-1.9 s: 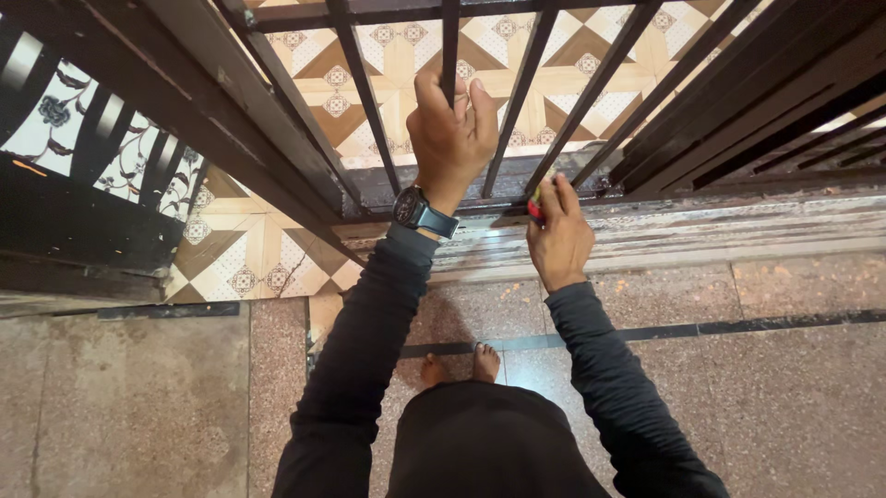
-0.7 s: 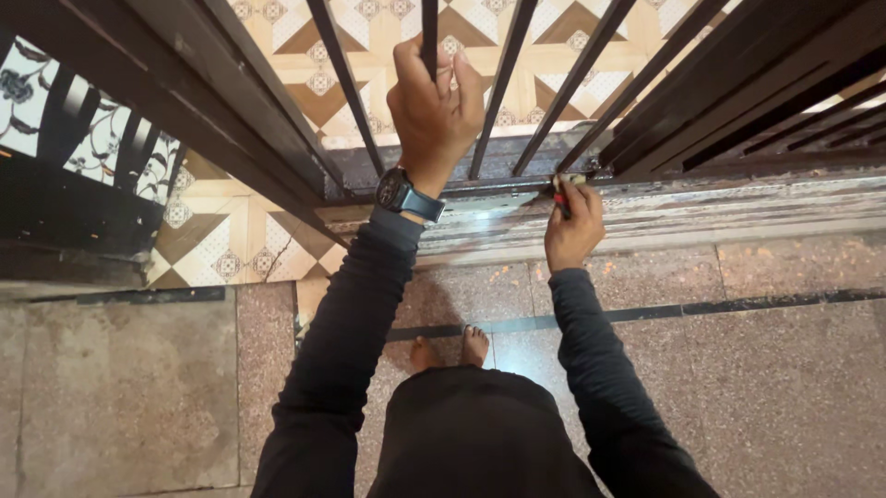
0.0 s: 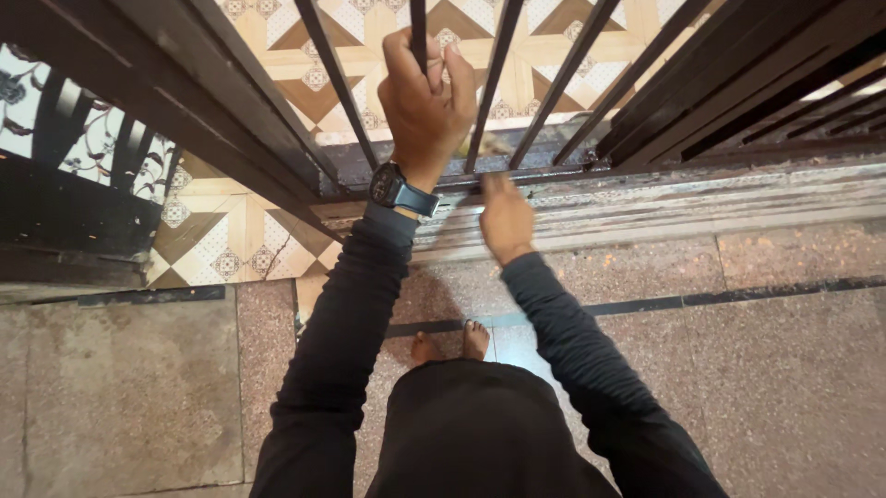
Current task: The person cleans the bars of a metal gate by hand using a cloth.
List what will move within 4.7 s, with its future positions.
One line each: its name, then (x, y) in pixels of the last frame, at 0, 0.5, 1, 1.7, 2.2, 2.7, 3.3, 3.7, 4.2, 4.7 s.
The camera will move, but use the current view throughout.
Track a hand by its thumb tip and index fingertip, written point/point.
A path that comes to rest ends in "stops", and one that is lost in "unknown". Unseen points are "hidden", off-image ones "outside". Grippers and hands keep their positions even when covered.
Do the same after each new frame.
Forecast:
multicolored cloth: (491, 155) (545, 165) (465, 172) (354, 180) (356, 170) (359, 161) (565, 177) (583, 170) stops
left hand: (451, 42)/(435, 45) (446, 39)/(428, 45) (438, 42)/(418, 33) (442, 52)/(418, 40) (434, 49)/(413, 43) (435, 49)/(411, 31) (443, 46)/(423, 44) (437, 47)/(415, 42) (436, 49)/(418, 50) (439, 48)/(418, 55)
right hand: (493, 200)/(487, 176) (551, 202)/(555, 164) (466, 216)/(454, 187) (382, 235)/(367, 222) (382, 250)/(372, 236) (396, 228)/(396, 214) (572, 186)/(579, 170) (583, 178)/(592, 141) (582, 184)/(589, 146) (585, 186)/(591, 147)

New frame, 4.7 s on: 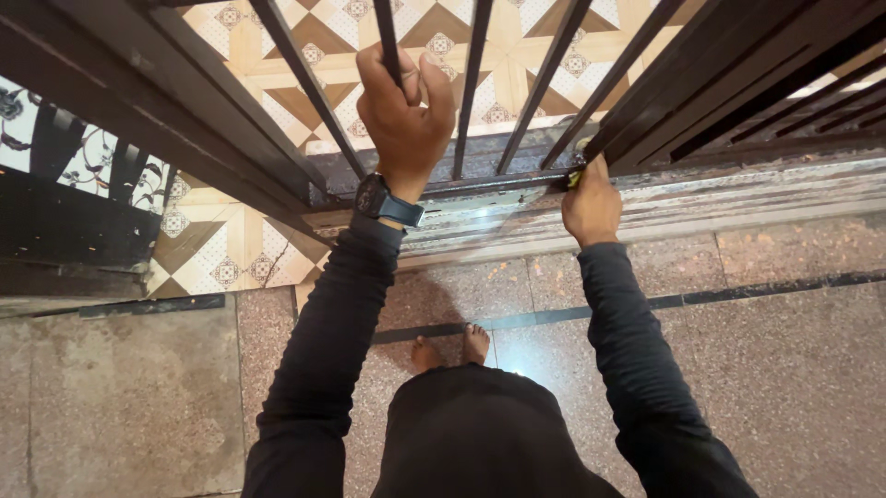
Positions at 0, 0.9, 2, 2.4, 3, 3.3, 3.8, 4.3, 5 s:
multicolored cloth: (576, 174) (716, 159) (715, 130) (715, 132) (779, 106) (817, 91) outside (772, 98) (742, 127)
left hand: (427, 54)/(407, 61) (420, 62)/(402, 71) (289, 68)/(259, 76) (609, 129)/(556, 107) outside outside outside outside outside
right hand: (579, 185)/(584, 146) (721, 147)/(733, 131) (705, 148)/(722, 116) (711, 130)/(711, 90) (764, 62)/(761, 28) (796, 87)/(795, 68) outside (788, 73)/(777, 52) (742, 122)/(727, 121)

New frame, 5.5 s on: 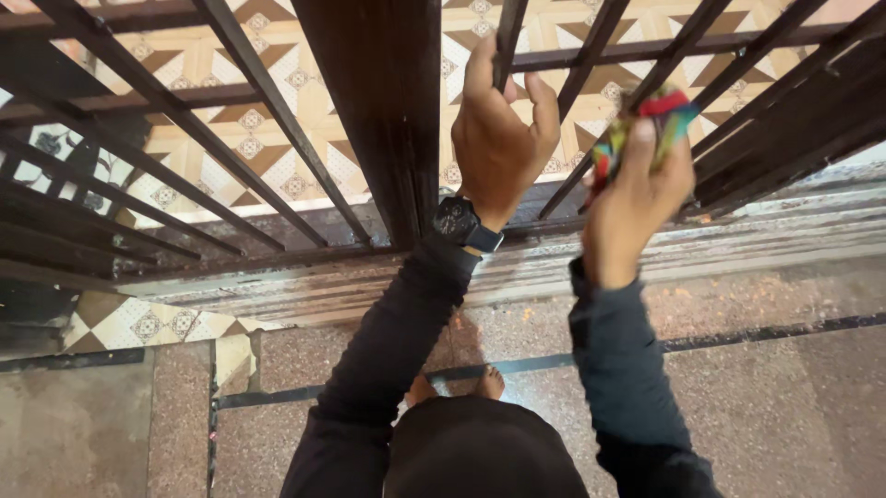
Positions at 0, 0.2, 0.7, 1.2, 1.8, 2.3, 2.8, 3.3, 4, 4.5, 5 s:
multicolored cloth: (642, 127) (647, 112) (589, 178) (601, 153) (730, 117) (635, 173) (709, 112) (601, 212) (645, 166) (581, 214) (714, 108)
left hand: (534, 75)/(485, 41) (538, 76)/(487, 36) (536, 76)/(488, 32) (551, 87)/(501, 46) (643, 92)/(647, 21) (650, 73)/(684, 31) (644, 85)/(693, 28) (649, 79)/(704, 37) (651, 93)/(698, 43) (606, 88)/(682, 41) (611, 89)/(681, 36)
right hand: (648, 119)/(653, 86) (643, 108)/(631, 97) (578, 180)/(577, 167) (610, 170)/(589, 141) (747, 91)/(762, 84) (643, 168)/(648, 153) (695, 92)/(706, 74) (594, 206)/(611, 185) (641, 172)/(637, 133) (581, 223)/(572, 203) (703, 104)/(718, 92)

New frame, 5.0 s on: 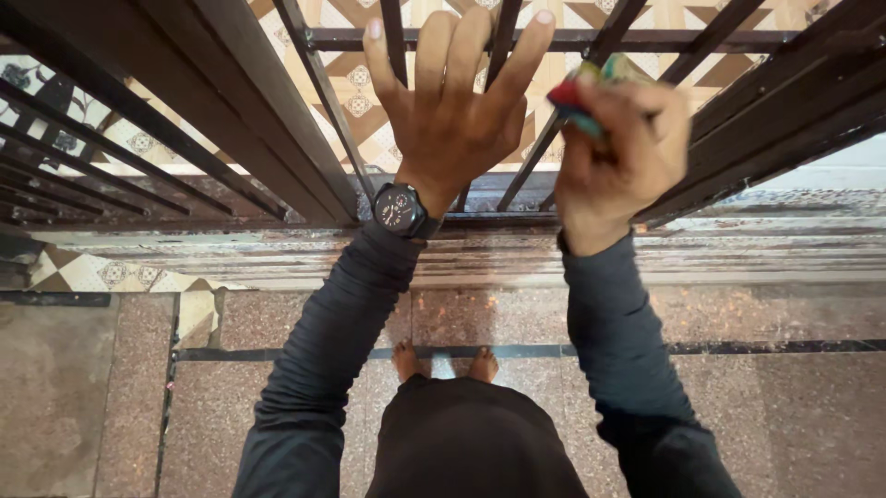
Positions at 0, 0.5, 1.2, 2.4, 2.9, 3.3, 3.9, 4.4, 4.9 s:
multicolored cloth: (588, 100) (505, 218) (514, 187) (510, 210) (646, 90) (582, 148) (598, 134) (768, 74) (600, 186)
left hand: (493, 69)/(540, 15) (495, 61)/(534, 12) (510, 53)/(531, 21) (493, 57)/(529, 11) (538, 66)/(562, 3) (582, 34)/outside (585, 28)/outside (562, 39)/outside (566, 41)/outside
right hand: (584, 95)/(586, 82) (507, 214)/(506, 199) (513, 178)/(525, 196) (508, 206)/(512, 201) (639, 71)/(656, 65) (580, 140)/(594, 136) (609, 141)/(609, 119) (768, 79)/(783, 72) (605, 186)/(609, 177)

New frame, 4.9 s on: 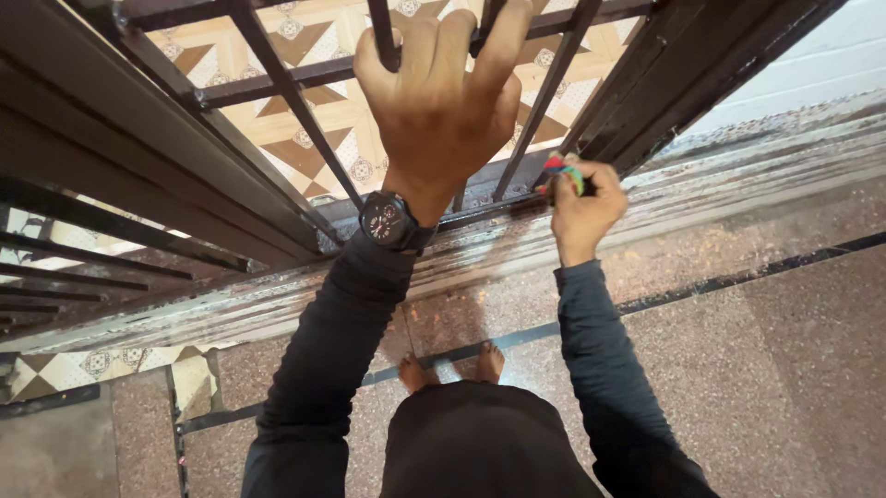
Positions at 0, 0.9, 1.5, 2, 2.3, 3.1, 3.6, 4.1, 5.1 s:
multicolored cloth: (562, 176) (589, 145) (625, 107) (619, 111) (689, 92) (592, 184) (755, 35) (594, 167) (730, 21)
left hand: (489, 61)/outside (494, 52)/outside (493, 47)/outside (497, 42)/outside (491, 54)/outside (486, 53)/outside (484, 57)/outside (483, 50)/outside (494, 52)/(507, 3)
right hand: (567, 174)/(569, 166) (592, 147)/(590, 126) (639, 91)/(634, 76) (631, 80)/(611, 70) (674, 82)/(686, 81) (585, 186)/(585, 190) (734, 11)/(755, 21) (578, 155)/(597, 170) (707, 26)/outside

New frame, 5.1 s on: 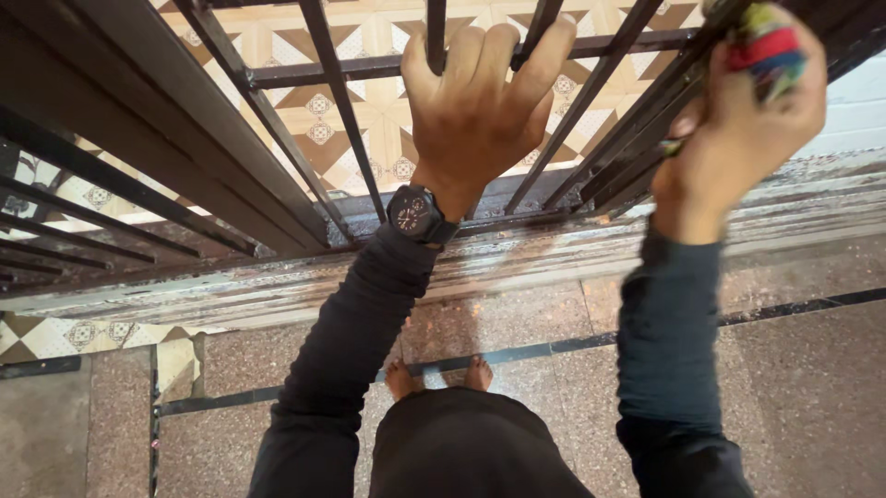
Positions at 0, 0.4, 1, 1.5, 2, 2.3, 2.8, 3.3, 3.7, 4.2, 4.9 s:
multicolored cloth: (760, 53) (654, 97) (658, 86) (590, 87) (464, 93) (446, 135) (385, 119) (381, 143) (403, 127) (344, 112) (312, 125)
left hand: (538, 58)/(562, 12) (546, 67)/(565, 22) (519, 80)/(564, 35) (513, 143)/(530, 109) (359, 100)/(269, 102) (359, 114)/(252, 69) (357, 128)/(299, 132) (396, 146)/(256, 64) (385, 126)/(241, 58) (384, 140)/(261, 71) (345, 112)/(252, 71)
right hand: (738, 56)/(769, 29) (660, 84)/(670, 49) (663, 68)/(667, 43) (582, 57)/(590, 38) (471, 76)/(460, 35) (440, 98)/(450, 72) (368, 95)/(384, 66) (385, 111)/(400, 95) (407, 94)/(408, 79) (337, 95)/(324, 65) (316, 103)/(306, 96)

